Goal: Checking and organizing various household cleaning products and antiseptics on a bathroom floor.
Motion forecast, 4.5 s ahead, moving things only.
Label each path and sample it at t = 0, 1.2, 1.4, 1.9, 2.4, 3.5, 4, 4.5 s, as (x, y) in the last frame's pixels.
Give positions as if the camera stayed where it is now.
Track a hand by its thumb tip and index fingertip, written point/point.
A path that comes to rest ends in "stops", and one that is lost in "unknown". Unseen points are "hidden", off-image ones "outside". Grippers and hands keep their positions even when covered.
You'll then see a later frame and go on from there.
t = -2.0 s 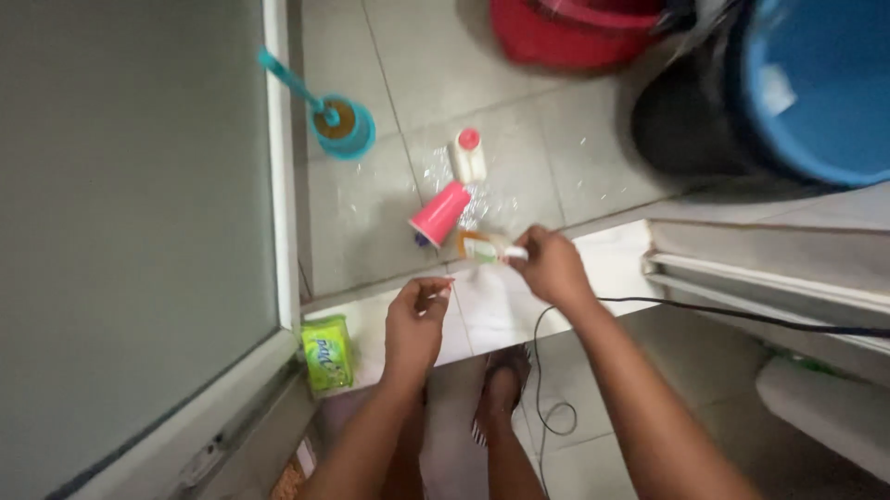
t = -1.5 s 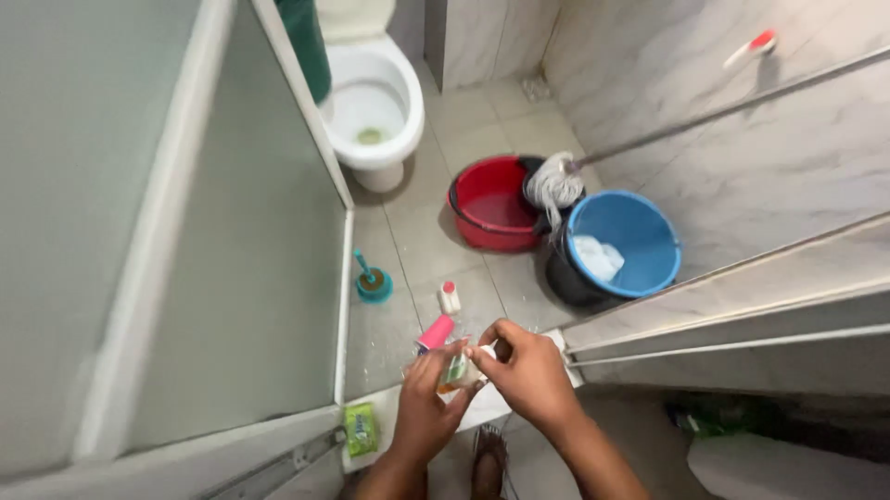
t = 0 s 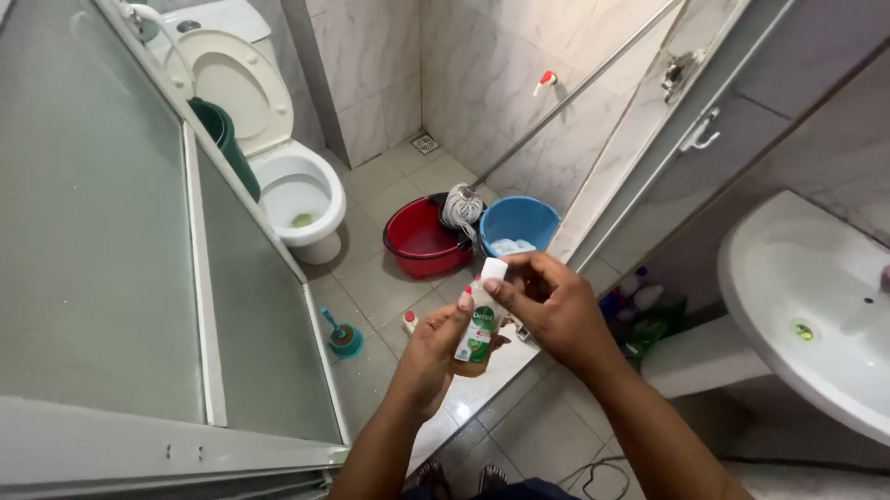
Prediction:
small Dettol antiseptic bottle: (478, 329) (467, 287) (471, 290) (469, 277) (466, 286) (458, 273) (470, 271) (471, 267)
white Dettol bottle cap: (494, 271) (482, 237) (482, 239) (468, 226) (454, 232) (443, 214) (457, 210) (466, 200)
left hand: (461, 296)/(492, 314) (467, 330)/(456, 297) (473, 333)/(460, 299) (478, 321)/(457, 290) (461, 318)/(452, 299) (455, 310)/(445, 286) (465, 316)/(452, 288) (452, 325)/(450, 284)
right hand: (495, 282)/(499, 271) (480, 254)/(482, 265) (483, 252)/(478, 254) (486, 270)/(475, 265) (510, 262)/(491, 256) (502, 279)/(501, 286) (475, 301)/(502, 253) (473, 305)/(483, 260)

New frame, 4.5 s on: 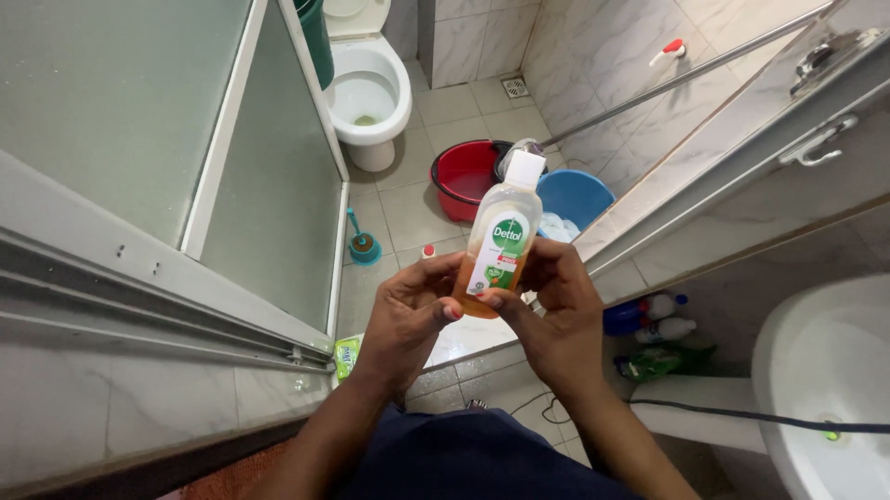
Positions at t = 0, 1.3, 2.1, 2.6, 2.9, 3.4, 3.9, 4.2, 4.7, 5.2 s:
small Dettol antiseptic bottle: (501, 250) (524, 293) (512, 253) (501, 251) stops
white Dettol bottle cap: (524, 169) (597, 298) (538, 189) (522, 189) (516, 190) (526, 186) (524, 187) (520, 190) stops
left hand: (457, 309)/(467, 258) (460, 353)/(475, 265) (465, 278)/(471, 263) (457, 271)/(470, 272) (454, 271)/(466, 273) (458, 265)/(476, 269) (463, 265)/(479, 259) (459, 264)/(475, 260) (451, 259)/(471, 265) (466, 266)/(468, 245)
right hand: (487, 293)/(516, 247) (479, 322)/(545, 274) (486, 280)/(518, 251) (476, 277)/(501, 251) (473, 278)/(500, 249) (480, 274)/(504, 249) (481, 275)/(503, 250) (478, 279)/(501, 252) (480, 277)/(499, 251) (497, 264)/(500, 253)

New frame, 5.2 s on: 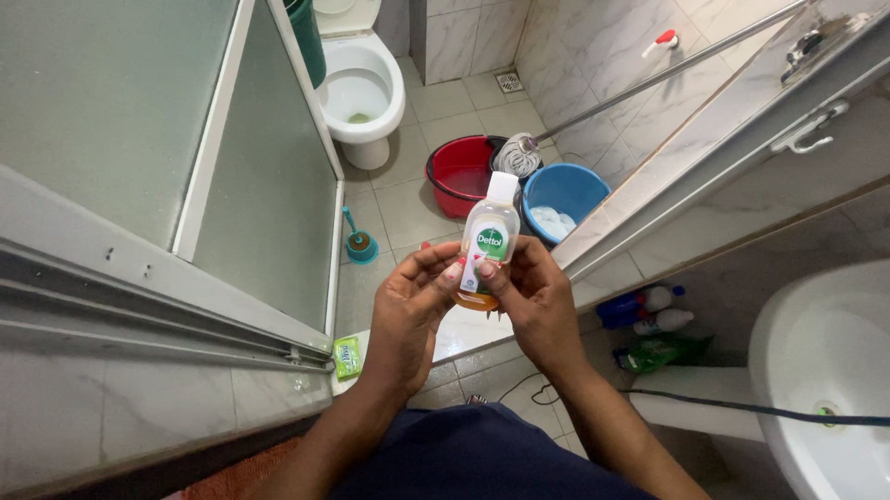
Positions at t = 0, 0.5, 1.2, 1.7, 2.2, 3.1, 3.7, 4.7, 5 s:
white Dettol bottle cap: (502, 189) (499, 189) (500, 190) (503, 189) (493, 190) (488, 185) (495, 185) (541, 210) (502, 202)
left hand: (453, 269)/(456, 247) (457, 271)/(463, 249) (454, 267)/(460, 249) (449, 266)/(462, 247) (448, 265)/(459, 250) (486, 301)/(462, 247) (485, 301)/(455, 246) (508, 320)/(461, 239) (482, 290)/(470, 244)
right hand: (485, 266)/(488, 254) (493, 269)/(488, 255) (497, 268)/(486, 259) (498, 263)/(488, 257) (496, 260)/(482, 255) (506, 242)/(489, 252) (509, 231)/(498, 232) (526, 257)/(493, 199) (492, 243)/(497, 219)

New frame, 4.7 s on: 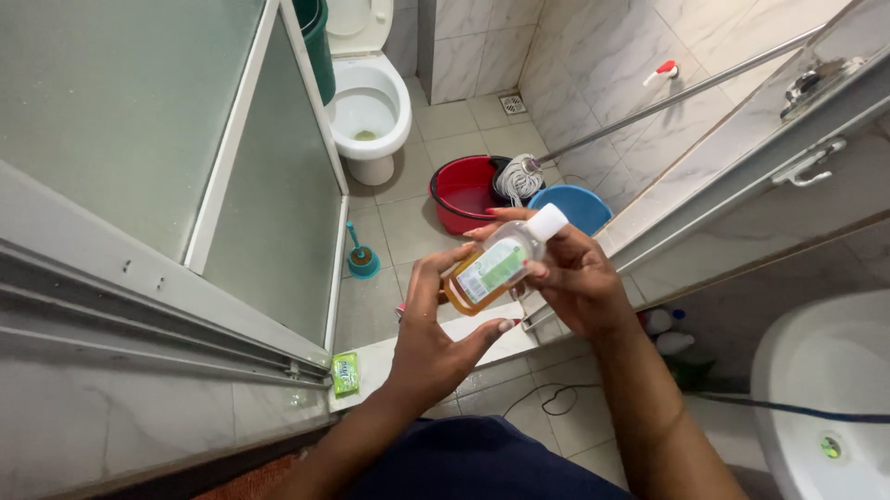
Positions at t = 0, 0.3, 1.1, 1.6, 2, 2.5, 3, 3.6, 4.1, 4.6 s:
small Dettol antiseptic bottle: (494, 267) (489, 256) (488, 277) (484, 287) (477, 280) (462, 293) (463, 291) (458, 296) (459, 297) (451, 299)
white Dettol bottle cap: (547, 222) (509, 213) (503, 233) (496, 253) (491, 258) (486, 263) (482, 266) (479, 275) (482, 277) (485, 280)
left hand: (513, 329)/(469, 248) (488, 299)/(477, 255) (475, 281)/(494, 278) (466, 289)/(493, 286) (474, 295)/(482, 286) (467, 303)/(468, 283) (458, 303)/(464, 286) (459, 310)/(460, 289) stops
right hand: (532, 267)/(501, 210) (499, 253)/(504, 230) (495, 239)/(507, 233) (497, 264)/(488, 245) (483, 250)/(512, 249) (480, 272)/(491, 264) (463, 284)/(477, 238) (469, 285)/(484, 240) (486, 302)/(471, 275) (480, 292)/(483, 272)

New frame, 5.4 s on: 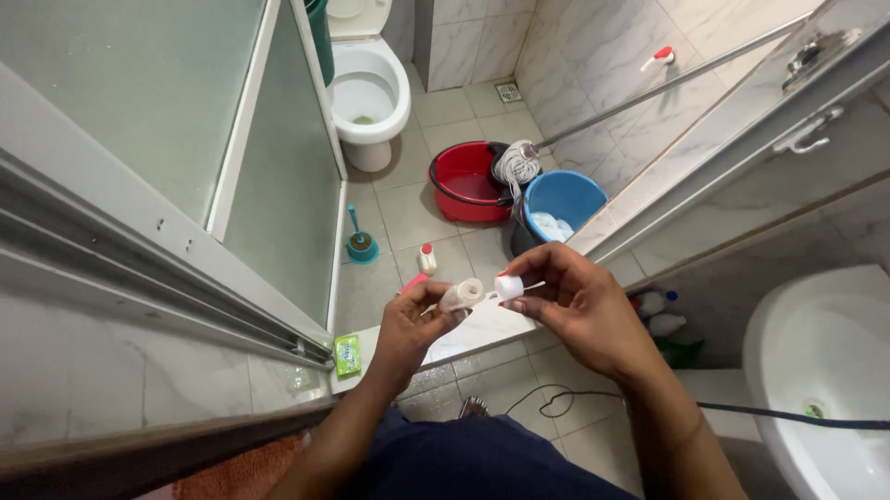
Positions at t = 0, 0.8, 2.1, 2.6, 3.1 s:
white Dettol bottle cap: (509, 287) (496, 291) (492, 285) (496, 283) (489, 281)
right hand: (514, 305)/(508, 275) (500, 300)/(484, 280) (477, 295)/(510, 290) (485, 290)/(511, 287) (485, 291)/(492, 275)

